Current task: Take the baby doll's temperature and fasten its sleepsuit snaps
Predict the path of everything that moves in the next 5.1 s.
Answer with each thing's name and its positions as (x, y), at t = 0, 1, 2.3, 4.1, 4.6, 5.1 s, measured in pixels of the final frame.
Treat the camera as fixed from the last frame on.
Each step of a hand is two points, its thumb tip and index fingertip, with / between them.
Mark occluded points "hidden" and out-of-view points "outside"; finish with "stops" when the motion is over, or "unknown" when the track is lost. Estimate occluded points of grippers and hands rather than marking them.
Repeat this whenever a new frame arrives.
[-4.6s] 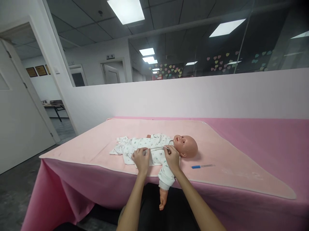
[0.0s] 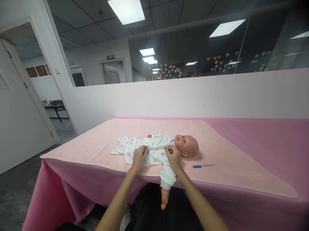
left hand: (148, 149)/(150, 150) (148, 150)/(148, 154) (160, 135)/(162, 137) (163, 135)/(162, 139) (158, 140)/(161, 135) (157, 136)/(157, 135)
right hand: (167, 147)/(166, 148) (168, 148)/(166, 148) (215, 169)/(210, 167) (166, 137)/(166, 137) (173, 144)/(173, 142) (171, 143)/(170, 143)

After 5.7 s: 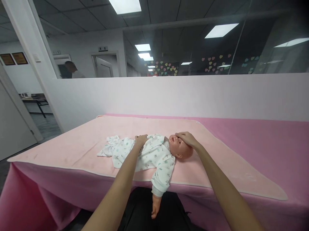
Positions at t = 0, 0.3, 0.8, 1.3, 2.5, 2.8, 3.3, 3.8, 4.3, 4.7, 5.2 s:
thermometer with blue end: hidden hidden hidden hidden hidden hidden (163, 135) (163, 139) (193, 166) stops
left hand: (149, 138)/(148, 139) (148, 139)/(148, 139) (149, 139)/(147, 138) (149, 139)/(147, 138) (158, 137)/(160, 138) (153, 134)/(155, 135) (150, 134)/(154, 133) (164, 144)/(164, 144) (159, 140)/(161, 142) (158, 141)/(158, 142) (157, 142)/(158, 141)
right hand: (177, 134)/(177, 140) (183, 134)/(180, 136) (189, 139)/(181, 140) (195, 138)/(189, 137) (190, 138)/(187, 138) (165, 138)/(163, 139) (163, 134)/(164, 138) (175, 142)/(171, 144) (203, 171)/(201, 172) (170, 150)/(168, 150) (162, 148)/(158, 147)

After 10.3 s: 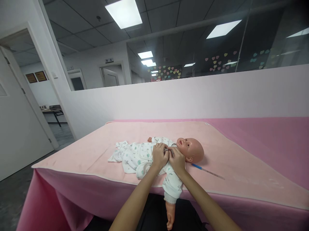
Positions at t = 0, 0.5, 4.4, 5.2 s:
left hand: (166, 151)/(168, 150) (166, 151)/(168, 150) (182, 188)/(186, 181) (158, 154)/(160, 151)
right hand: (171, 151)/(167, 150) (171, 151)/(167, 149) (162, 155)/(158, 153) (162, 153)/(158, 153)

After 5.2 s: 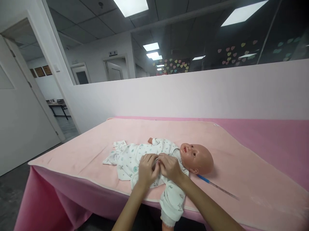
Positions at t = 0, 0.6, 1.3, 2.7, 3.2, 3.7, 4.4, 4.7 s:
left hand: (157, 162)/(160, 158) (158, 163)/(160, 158) (159, 161)/(158, 160) (156, 162)/(158, 160) (157, 162)/(157, 161) (145, 163)/(149, 160) (148, 167)/(151, 162) (149, 166)/(151, 164)
right hand: (162, 161)/(157, 161) (164, 160)/(158, 158) (163, 158)/(158, 152) (163, 158)/(158, 155) (163, 159)/(158, 159) (159, 161)/(154, 160) (153, 164)/(153, 164) (153, 162)/(154, 163)

